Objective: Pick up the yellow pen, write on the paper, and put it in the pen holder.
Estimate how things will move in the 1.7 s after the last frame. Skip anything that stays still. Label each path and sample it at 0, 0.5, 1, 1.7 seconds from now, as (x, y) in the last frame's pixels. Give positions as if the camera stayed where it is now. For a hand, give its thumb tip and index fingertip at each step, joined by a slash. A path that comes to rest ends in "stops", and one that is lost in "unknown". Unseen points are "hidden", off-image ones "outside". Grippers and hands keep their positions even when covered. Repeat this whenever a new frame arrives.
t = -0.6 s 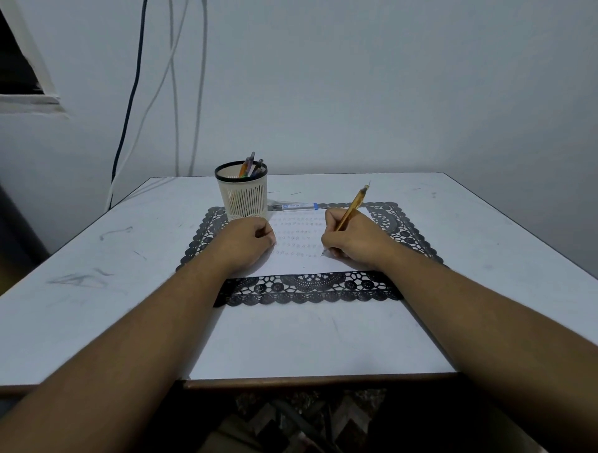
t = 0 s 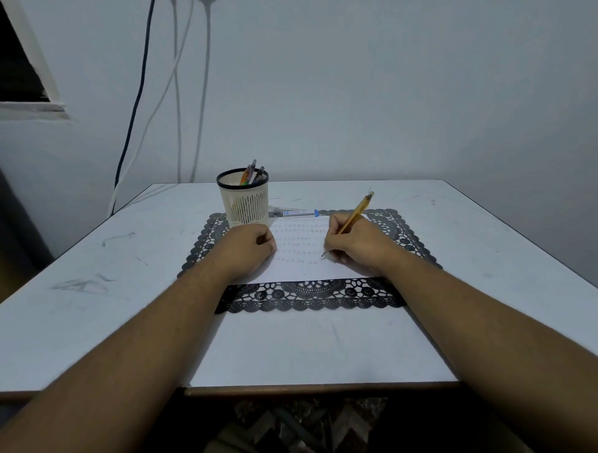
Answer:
yellow pen: (350, 221) (359, 200) (304, 122) (247, 148)
left hand: (272, 242)/(272, 250) (236, 198)/(229, 189) (255, 216)/(210, 187) (253, 219)/(218, 192)
right hand: (327, 250)/(336, 242) (343, 207)/(338, 202) (306, 110)/(298, 120) (248, 126)/(248, 118)

